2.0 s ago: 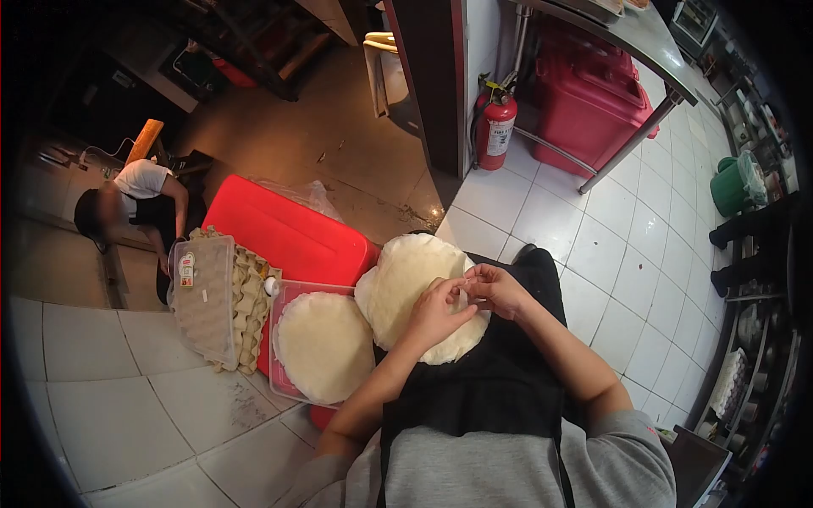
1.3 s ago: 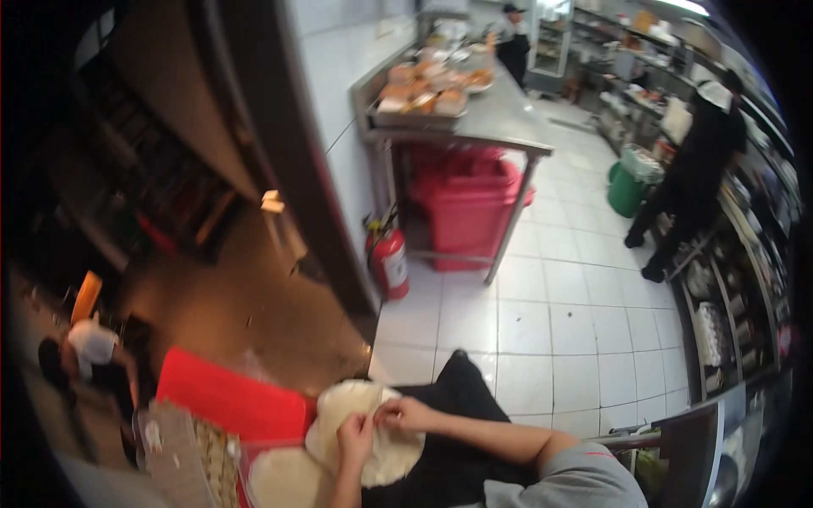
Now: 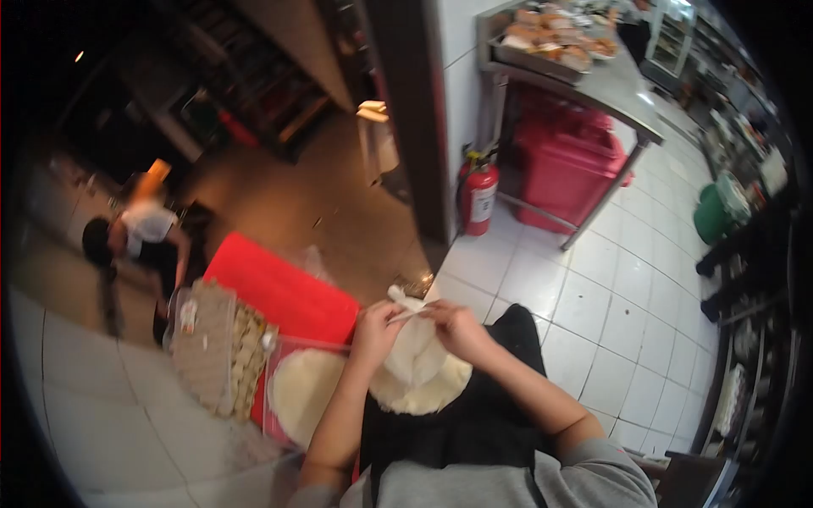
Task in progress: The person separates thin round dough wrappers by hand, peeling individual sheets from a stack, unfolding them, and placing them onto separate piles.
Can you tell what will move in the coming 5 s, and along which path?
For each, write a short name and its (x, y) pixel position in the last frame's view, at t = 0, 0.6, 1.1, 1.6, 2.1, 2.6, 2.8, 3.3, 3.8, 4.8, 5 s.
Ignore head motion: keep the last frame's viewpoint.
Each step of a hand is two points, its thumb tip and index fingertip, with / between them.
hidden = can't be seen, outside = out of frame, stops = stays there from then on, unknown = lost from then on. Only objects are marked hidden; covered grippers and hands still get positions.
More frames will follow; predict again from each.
thin round dough wrapper: (412, 340) (406, 341) (408, 336) (401, 327) (399, 329) (394, 317) (394, 312) (375, 297) (380, 302) (338, 340) (336, 339)
thin round dough wrapper: (418, 343) (413, 344) (415, 339) (409, 331) (409, 330) (411, 324) (403, 324) (426, 296) (422, 305) (435, 296) (435, 288)
left hand: (404, 319)/(400, 310) (408, 308)/(407, 299) (394, 310)/(392, 308) (395, 302)/(396, 297) (376, 294)/(373, 296) (385, 293)/(388, 293) (395, 294)/(393, 295) (358, 296)/(360, 296) (359, 298)/(368, 303) (299, 346)/(309, 353) (294, 348)/(304, 352)
right hand: (443, 326)/(421, 314) (432, 328)/(413, 318) (446, 320)/(420, 307) (419, 340)/(409, 329) (434, 309)/(415, 296) (417, 326)/(406, 317) (411, 322)/(396, 313) (451, 286)/(438, 272) (444, 283)/(444, 278) (478, 259)/(478, 256) (485, 256)/(485, 253)

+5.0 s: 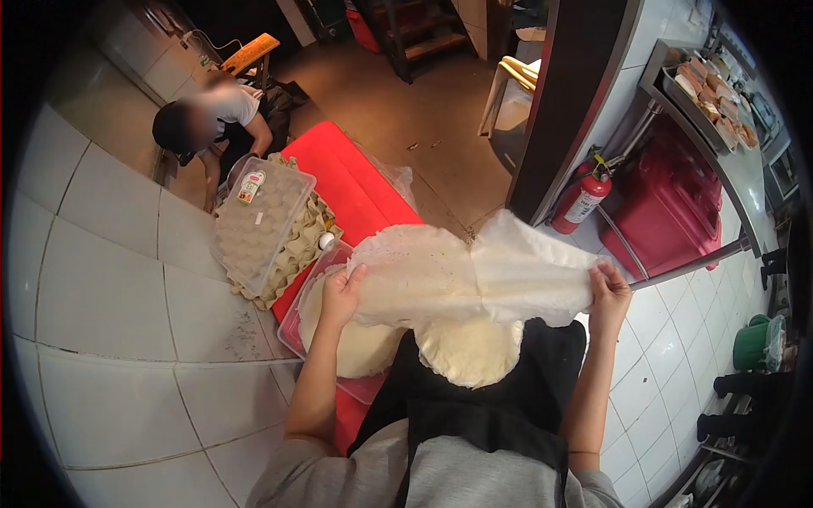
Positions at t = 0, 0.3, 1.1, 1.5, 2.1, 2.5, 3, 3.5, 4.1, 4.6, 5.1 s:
thin round dough wrapper: (413, 274) (354, 287) (354, 318) (350, 318) hidden hidden hidden hidden hidden hidden hidden
thin round dough wrapper: (533, 272) (575, 292) (563, 307) (393, 312) (343, 319) stops
thick stack of dough wrappers: (469, 342) (469, 342) (469, 342) (469, 342) (469, 342) (469, 342) (469, 342) (470, 321) (473, 311) (469, 312) (472, 325)
left hand: (364, 265)/(371, 273) (318, 274)/(326, 284) (313, 313)/(313, 315) (323, 312)/(313, 302) (290, 322)/(316, 312) (325, 344)/(321, 325) (389, 317)/(390, 290) (443, 367)/(459, 354) (502, 351)/(496, 326) (501, 331)/(493, 320) (445, 292)/(454, 286)
right hand: (595, 267)/(595, 265) (621, 271)/(621, 263) (577, 282)/(590, 256) (389, 346)/(361, 297) (375, 321)/(367, 289) (389, 317)/(382, 295) (445, 363)/(442, 346) (514, 338)/(522, 325) (525, 332)/(508, 321) (515, 330)/(510, 331) (514, 336)/(534, 301)

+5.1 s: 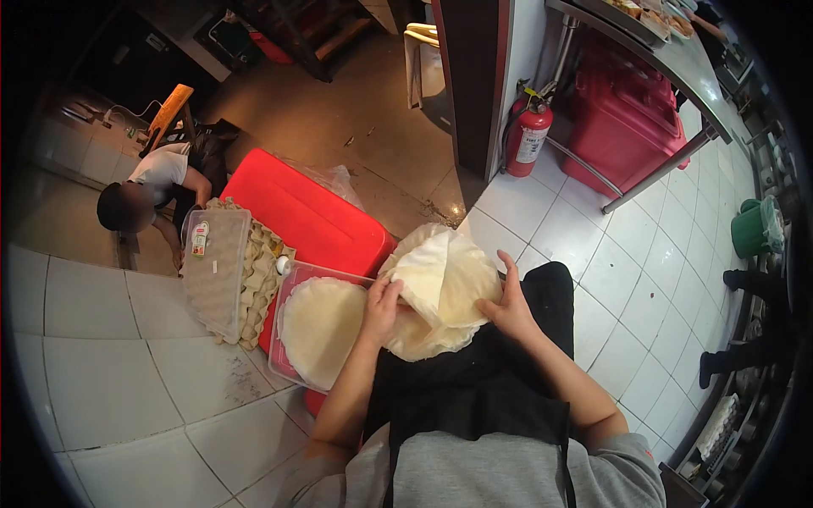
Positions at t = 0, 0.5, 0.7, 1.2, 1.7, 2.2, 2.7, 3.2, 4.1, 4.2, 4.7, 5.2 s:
thin bunch of dough wrappers: (423, 274) (429, 281) (393, 286) (317, 293) (339, 267) (516, 267) (402, 233) (223, 265) (244, 266) stops
thin round dough wrapper: hidden hidden hidden hidden hidden hidden hidden hidden (462, 287) (480, 290) (579, 298) (559, 315)
small dark flat strip: hidden hidden hidden hidden hidden hidden hidden (397, 310) (479, 301) (499, 303) (605, 311) (591, 350)
left hand: (398, 280)/(406, 270) (424, 289)/(423, 289) (362, 280)/(370, 276) (260, 280)/(266, 278) (314, 263)/(324, 257) (379, 344)/(391, 317) (378, 333)/(384, 323) (400, 308)/(400, 300) (431, 293)/(421, 266) (438, 295)/(427, 269) (442, 298)/(429, 270) (441, 290)/(435, 263)
right hand: (483, 301)/(493, 259) (469, 317)/(458, 291) (475, 320)/(467, 295) (475, 322)/(469, 298) (449, 335)/(464, 269) (539, 273)/(538, 253) (401, 242)/(390, 230) (232, 238)/(250, 219) (477, 282)/(474, 281) (499, 288)/(496, 285) (612, 292)/(610, 281) (594, 331)/(579, 299)

